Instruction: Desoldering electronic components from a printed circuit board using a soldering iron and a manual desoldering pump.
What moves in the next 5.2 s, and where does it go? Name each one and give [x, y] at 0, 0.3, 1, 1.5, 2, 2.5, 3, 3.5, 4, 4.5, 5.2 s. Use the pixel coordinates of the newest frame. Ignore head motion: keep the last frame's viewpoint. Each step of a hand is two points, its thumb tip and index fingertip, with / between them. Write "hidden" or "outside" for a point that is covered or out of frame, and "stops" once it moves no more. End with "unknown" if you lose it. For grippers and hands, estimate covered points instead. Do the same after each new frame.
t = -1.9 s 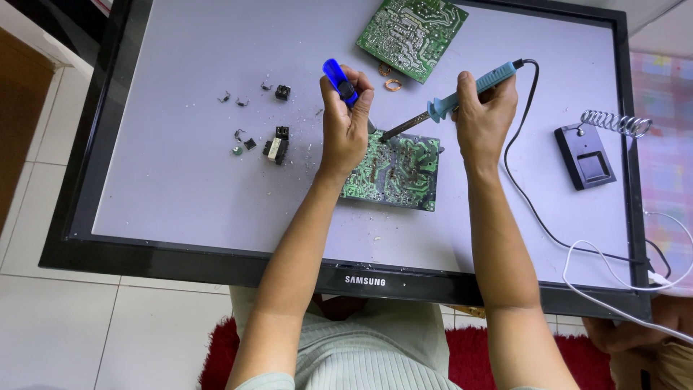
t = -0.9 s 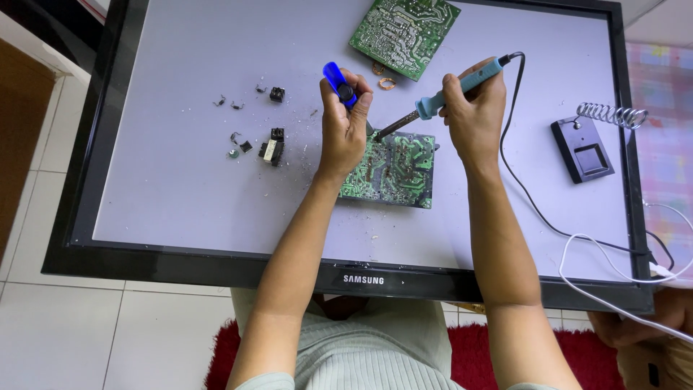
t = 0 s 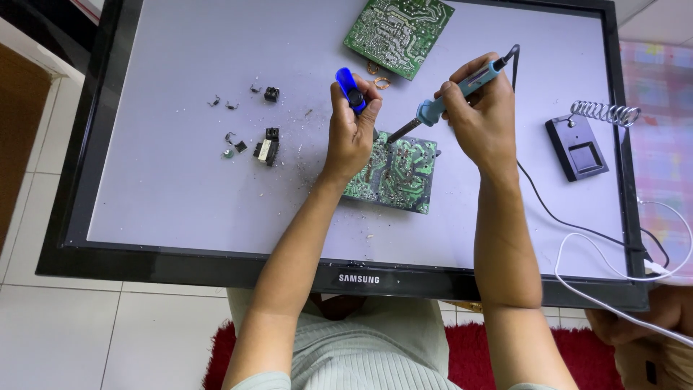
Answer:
light blue soldering iron: [443, 103] [440, 104] [433, 102] [431, 103] [431, 105] [430, 104] [435, 101] [431, 107] [439, 107] [436, 109] [432, 112]
blue desoldering pump: [356, 101] [361, 102] [313, 88] [330, 95] [342, 93] [327, 91] [318, 88] [338, 95] [357, 99] [368, 104] [311, 88]
left hand: [375, 99]/[368, 91] [379, 102]/[375, 96] [326, 80]/[333, 82] [334, 87]/[346, 111] [345, 90]/[357, 91] [332, 88]/[344, 89] [336, 83]/[323, 69] [355, 91]/[347, 78] [375, 101]/[370, 89] [385, 108]/[379, 99] [326, 82]/[319, 70]
right hand: [446, 83]/[456, 82] [444, 84]/[454, 82] [436, 81]/[448, 83] [437, 87]/[445, 86] [435, 93]/[442, 88] [432, 92]/[440, 90] [441, 86]/[449, 86] [438, 89]/[444, 86] [445, 87]/[451, 88] [442, 90]/[448, 90] [433, 92]/[440, 95]

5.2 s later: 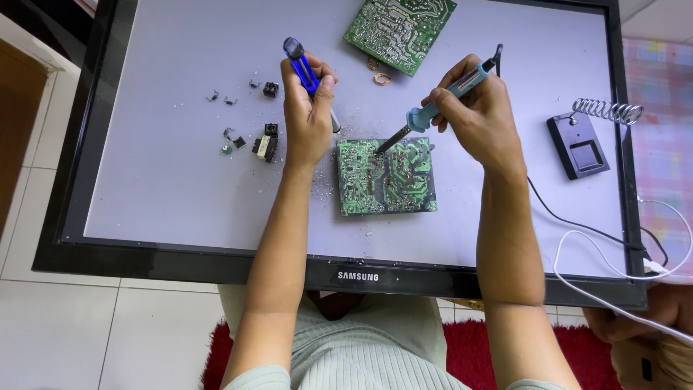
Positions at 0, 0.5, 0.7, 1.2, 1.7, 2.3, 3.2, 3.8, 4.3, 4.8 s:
light blue soldering iron: [433, 109] [429, 100] [423, 103] [420, 105] [420, 104] [423, 103] [418, 108] [414, 111] [426, 99] [436, 96]
blue desoldering pump: [311, 85] [301, 86] [313, 98] [326, 88] [316, 82] [305, 82] [329, 87] [328, 86] [336, 87] [341, 90]
left hand: [325, 78]/[319, 66] [306, 70]/[316, 76] [299, 76]/[326, 96] [332, 82]/[345, 88] [320, 79]/[334, 81] [326, 77]/[314, 65] [348, 83]/[340, 74] [349, 83]/[340, 75] [358, 87]/[349, 75] [360, 87]/[353, 79]
right hand: [434, 90]/[441, 92] [436, 81]/[448, 85] [426, 85]/[436, 89] [425, 87]/[435, 91] [424, 86]/[435, 90] [426, 82]/[439, 87] [419, 87]/[438, 96] [414, 99]/[424, 103] [430, 68]/[451, 86] [439, 67]/[453, 83]

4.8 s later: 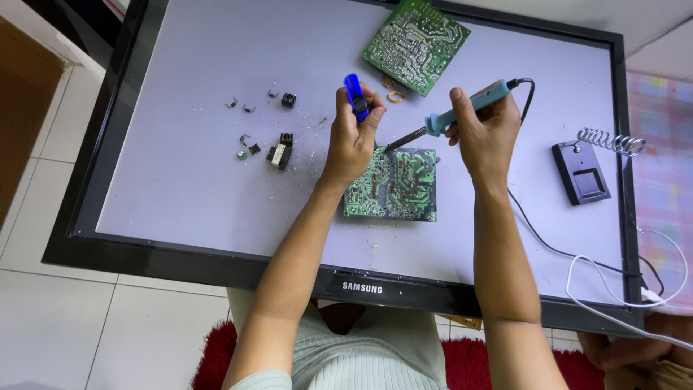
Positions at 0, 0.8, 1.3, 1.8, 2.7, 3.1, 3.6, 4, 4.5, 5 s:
light blue soldering iron: [449, 118] [449, 119] [449, 121] [445, 139] [451, 154] [446, 155] [447, 155] [440, 162] [437, 165] [449, 155]
blue desoldering pump: [360, 107] [363, 111] [370, 113] [328, 103] [345, 124] [340, 122] [332, 118] [324, 92] [339, 104] [329, 105]
left hand: [378, 105]/[372, 97] [381, 110]/[375, 104] [388, 113]/[383, 109] [349, 102]/[344, 94] [350, 118]/[363, 137] [348, 118]/[362, 120] [351, 117]/[349, 108] [344, 95]/[326, 73] [357, 104]/[343, 87] [345, 109]/[336, 93]
right hand: [454, 91]/[466, 107] [451, 95]/[464, 108] [452, 97]/[465, 109] [469, 119]/[471, 127] [487, 146]/[483, 144] [479, 146]/[477, 145] [470, 149]/[477, 145] [454, 162]/[469, 158] [447, 165]/[462, 160] [471, 150]/[482, 147]

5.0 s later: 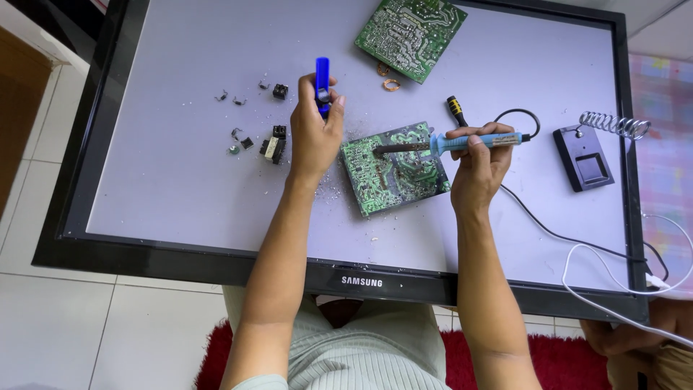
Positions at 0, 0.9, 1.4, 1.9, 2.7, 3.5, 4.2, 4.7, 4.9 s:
blue desoldering pump: [323, 95] [325, 121] [307, 97] [315, 102] [333, 105] [344, 109] [355, 112] [312, 99] [321, 113]
left hand: [340, 98]/[330, 82] [337, 130]/[337, 128] [329, 95]/[307, 71] [336, 92]/[316, 77] [355, 102]/[341, 90] [366, 108]/[353, 95] [375, 115]/[366, 104] [331, 92]/[328, 88] [311, 96]/[333, 115]
right hand: [472, 137]/[483, 134] [465, 127]/[484, 121] [456, 134]/[475, 138] [453, 131]/[474, 138] [456, 130]/[475, 137] [455, 136]/[475, 137] [460, 137]/[480, 138] [454, 138]/[474, 138] [453, 142]/[474, 138]

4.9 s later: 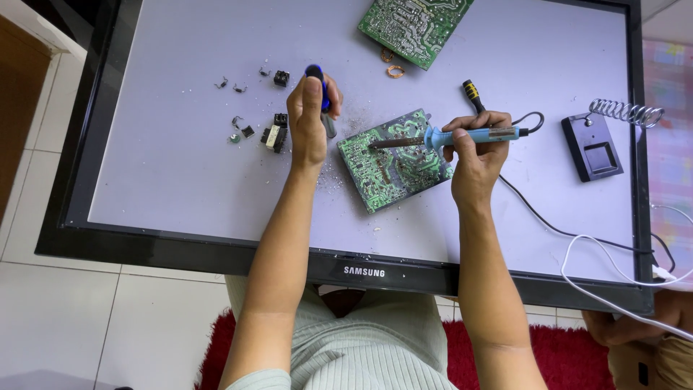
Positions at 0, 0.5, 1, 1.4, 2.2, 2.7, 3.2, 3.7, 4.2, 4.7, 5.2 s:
blue desoldering pump: [323, 100] [335, 92] [339, 88] [322, 86] [359, 98] [326, 88] [329, 104] [339, 88] [319, 80] stops
left hand: [312, 82]/[335, 102] [340, 81]/[356, 99] [344, 83]/[359, 86] [346, 88]/[336, 68] [380, 103]/[373, 91] [345, 83]/[340, 74] [324, 81]/[344, 112] [345, 86]/[356, 88] [324, 78]/[337, 78] [330, 80]/[343, 81] [330, 81]/[343, 81]
right hand: [458, 131]/[479, 126] [459, 139]/[477, 123] [454, 155]/[473, 131] [454, 157]/[468, 135] [470, 130]/[484, 128] [470, 125]/[485, 121] [467, 124]/[483, 122] [467, 120]/[483, 123] [468, 120]/[484, 120] [471, 120]/[486, 122] [466, 123]/[484, 124]

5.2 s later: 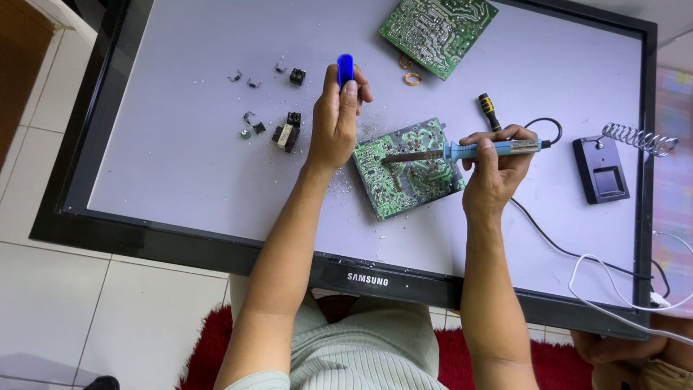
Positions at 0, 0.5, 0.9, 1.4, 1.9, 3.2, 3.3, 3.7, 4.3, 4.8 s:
blue desoldering pump: [345, 85] [343, 86] [363, 98] [379, 106] [389, 111] [357, 96] [358, 95] [352, 100] [346, 92] [326, 91]
left hand: [353, 84]/[365, 86] [351, 83]/[364, 84] [389, 107]/[382, 87] [402, 116]/[397, 99] [411, 118]/[404, 108] [379, 95]/[369, 84] [378, 93]/[368, 84] [374, 99]/[363, 89] [369, 93]/[360, 81] [348, 91]/[341, 83]
right hand: [485, 138]/[502, 140] [483, 144]/[504, 136] [482, 148]/[504, 132] [486, 149]/[502, 133] [496, 144]/[518, 129] [489, 147]/[509, 136] [489, 149]/[510, 138] [493, 152]/[514, 143] [473, 147]/[490, 144] [471, 151]/[490, 144]

